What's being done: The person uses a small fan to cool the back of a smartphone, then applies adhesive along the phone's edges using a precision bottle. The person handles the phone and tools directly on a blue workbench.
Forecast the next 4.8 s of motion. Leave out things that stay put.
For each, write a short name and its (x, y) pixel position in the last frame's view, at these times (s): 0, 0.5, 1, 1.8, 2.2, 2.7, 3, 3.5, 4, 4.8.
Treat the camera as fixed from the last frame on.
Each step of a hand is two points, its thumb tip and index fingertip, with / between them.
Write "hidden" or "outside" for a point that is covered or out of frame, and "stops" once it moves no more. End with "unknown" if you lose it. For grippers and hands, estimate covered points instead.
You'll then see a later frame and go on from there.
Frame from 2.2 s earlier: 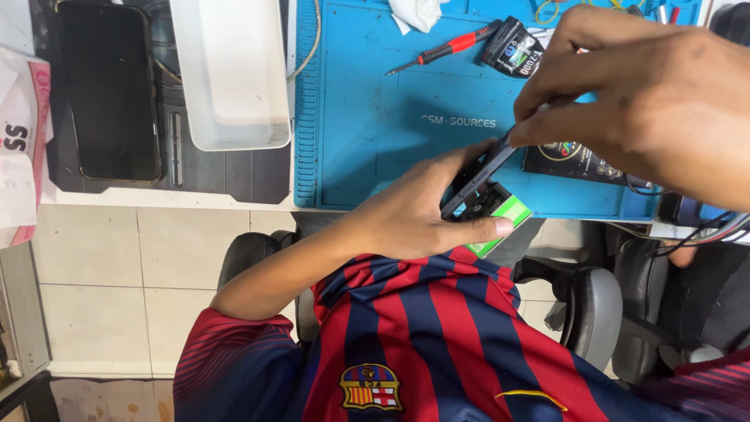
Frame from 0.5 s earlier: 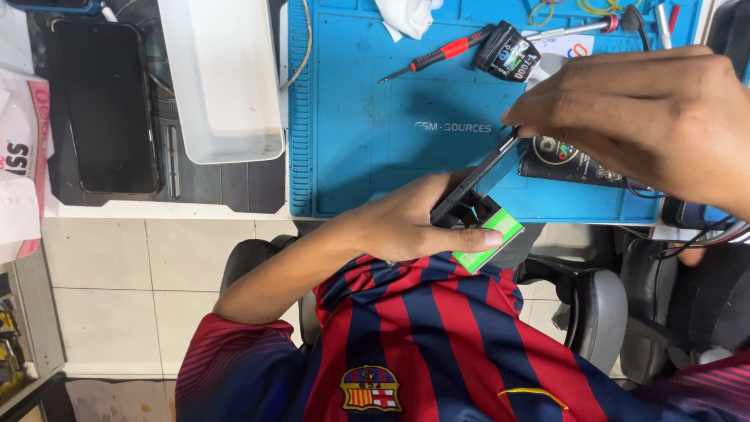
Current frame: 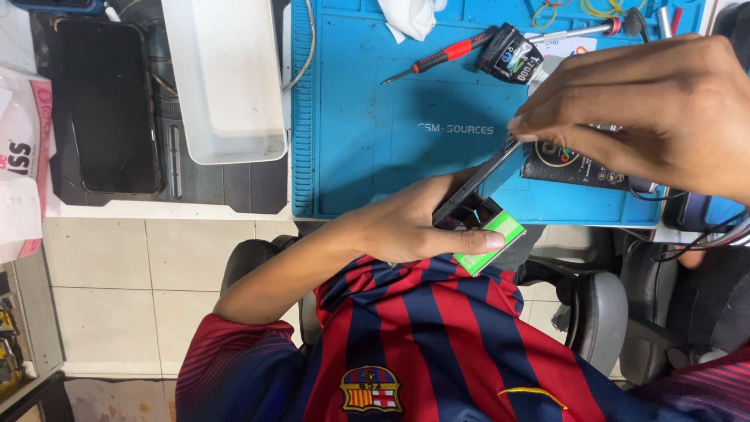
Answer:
black smartphone with sky wallpaper: (476, 181) (469, 180) (464, 186) (445, 141) (440, 136) (444, 137) (449, 146) (439, 150) (445, 156) (442, 167)
small green and black fan unit: (485, 238) (481, 235) (481, 241) (479, 186) (503, 173) (560, 64) (601, 91) (594, 103) (643, 72) (738, 64)
left hand: (494, 247)/(514, 188) (493, 242)/(504, 191) (491, 251)/(502, 204) (473, 185)/(482, 149) (412, 118)/(489, 118) (385, 100)/(484, 116) (394, 98)/(492, 111) (381, 96)/(493, 101) (379, 109)/(495, 118) (376, 114)/(510, 140)
right hand: (538, 140)/(525, 124) (543, 157)/(513, 137) (554, 152)/(508, 144) (471, 226)/(517, 137) (502, 214)/(540, 115) (534, 127)/outside (542, 157)/outside (540, 155)/(689, 13) (567, 155)/(687, 14) (648, 126)/(701, 33)

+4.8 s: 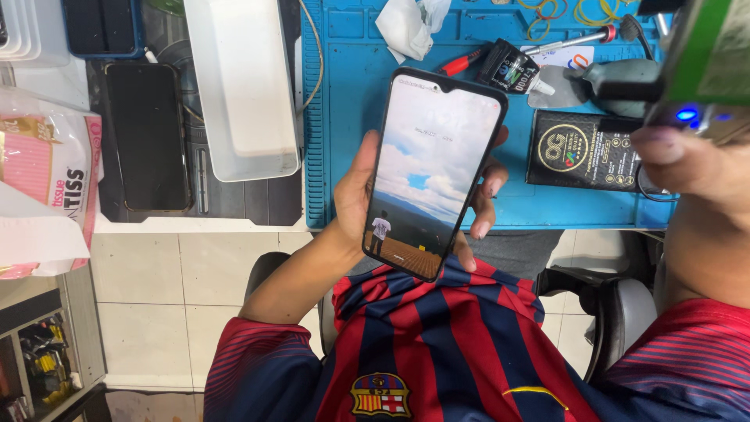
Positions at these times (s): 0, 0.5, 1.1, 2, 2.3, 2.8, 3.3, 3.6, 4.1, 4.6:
black smartphone with sky wallpaper: (432, 172) (433, 173) (430, 175) (431, 159) (438, 162) (437, 164) (423, 169) (447, 139) (434, 158) (444, 149)
small green and black fan unit: (707, 61) (712, 55) (701, 59) (453, 224) (456, 236) (461, 190) (469, 155) (424, 207) (505, 163) (570, 184)
left hand: (369, 127)/(496, 144) (365, 142)/(477, 143) (361, 160)/(471, 136) (373, 145)/(445, 139) (380, 145)/(454, 138) (381, 146)/(442, 142) (387, 146)/(443, 147) (388, 142)/(437, 146) (376, 123)/(450, 124) (392, 147)/(450, 102)
right hand: (628, 124)/(670, 36) (656, 113)/(677, 48) (643, 117)/(649, 71) (466, 258)/(453, 185) (471, 255)/(469, 196) (463, 224)/(475, 156) (457, 198)/(481, 113) (435, 237)/(425, 164) (493, 196)/(528, 118) (594, 216)/(575, 144)

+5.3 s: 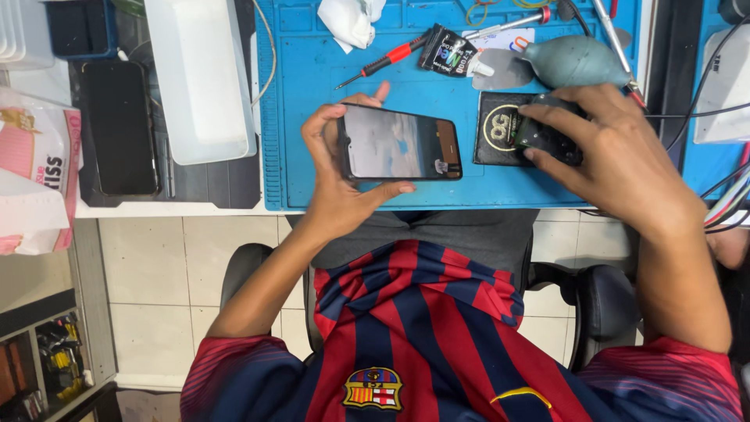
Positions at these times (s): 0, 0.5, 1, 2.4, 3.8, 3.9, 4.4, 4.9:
black smartphone with sky wallpaper: (398, 145) (398, 147) (374, 146) (374, 146) (414, 163) (409, 162) (360, 21) (290, 29)
black T-7000 adhesive tube: (449, 53) (457, 55) (383, 121) (397, 66) (513, 120) (532, 131) (521, 170) (460, 171)
small white adhesive cap: (483, 69) hidden hidden (382, 84) (293, 93) (293, 93) (293, 93) hidden
left hand: (415, 190)/(343, 103) (396, 187)/(343, 110) (370, 137)/(378, 106) (366, 80)/(362, 65) (384, 180)/(398, 130) (386, 182)/(397, 133) (400, 111)/(342, 6) (374, 96)/(264, 24)
right hand: (530, 158)/(528, 109) (457, 63)/(466, 17) (397, 141)/(407, 128) (391, 84)/(385, 43) (526, 141)/(517, 109) (535, 153)/(530, 117) (496, 187)/(543, 150) (445, 172)/(491, 152)

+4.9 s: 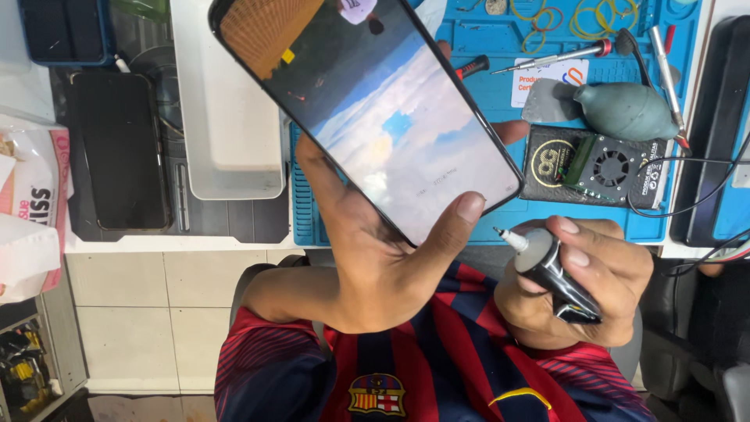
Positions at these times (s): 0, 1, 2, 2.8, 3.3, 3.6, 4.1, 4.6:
black smartphone with sky wallpaper: (373, 100) (366, 102) (376, 104) (372, 102) (377, 99) (385, 95) (444, 101) (443, 98)
black T-7000 adhesive tube: (552, 272) (546, 263) (552, 266) (550, 264) (562, 261) (602, 260) (566, 271) (549, 277)
left hand: (476, 196)/(339, 90) (471, 196)/(334, 95) (472, 203)/(348, 91) (468, 200)/(341, 89) (470, 201)/(349, 90) (462, 200)/(363, 84) (455, 196)/(397, 52) (453, 199)/(396, 60)
right hand: (528, 264)/(585, 252) (519, 250)/(574, 245) (531, 247)/(586, 248) (531, 246)/(582, 247) (539, 244)/(591, 247) (562, 255)/(625, 241) (526, 257)/(569, 226) (510, 273)/(543, 240)

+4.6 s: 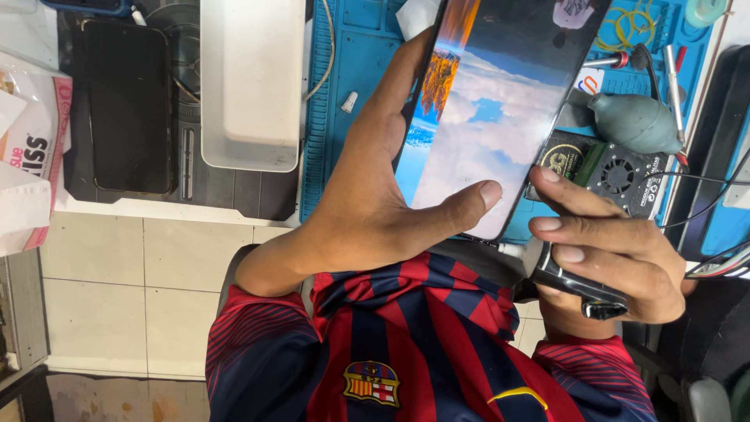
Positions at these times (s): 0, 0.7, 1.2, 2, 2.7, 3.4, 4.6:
black smartphone with sky wallpaper: (497, 88) (507, 93) (523, 104) (541, 117) (547, 129) (553, 132) (558, 139)
black T-7000 adhesive tube: (574, 278) (580, 283) (577, 288) (575, 292) (571, 293) (593, 286) (604, 290)
left hand: (496, 191)/(455, 44) (494, 200)/(463, 50) (496, 213)/(470, 54) (496, 226)/(485, 65) (493, 233)/(493, 72) (488, 238)/(491, 75) (487, 245)/(493, 81)
right hand: (534, 272)/(571, 242) (550, 273)/(579, 244) (551, 272)/(586, 248) (546, 289)/(572, 255) (558, 282)/(585, 255) (563, 282)/(587, 254) (573, 278)/(598, 252)

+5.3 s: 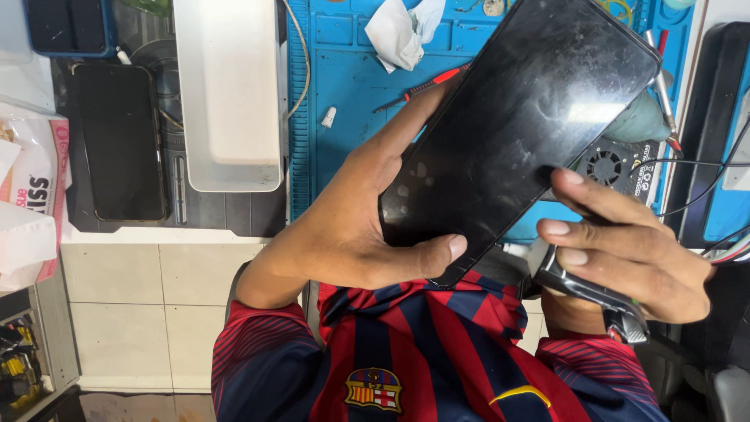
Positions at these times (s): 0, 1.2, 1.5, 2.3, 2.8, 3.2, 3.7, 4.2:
black T-7000 adhesive tube: (586, 285) (592, 262) (587, 265) (581, 268) (580, 272) (599, 258) (604, 257) (609, 259)
right hand: (580, 273)/(587, 246) (561, 257)/(591, 219) (564, 238)/(594, 222) (553, 242)/(587, 220) (561, 239)/(593, 224) (574, 228)/(605, 216) (579, 227)/(612, 215) (581, 226)/(616, 218)

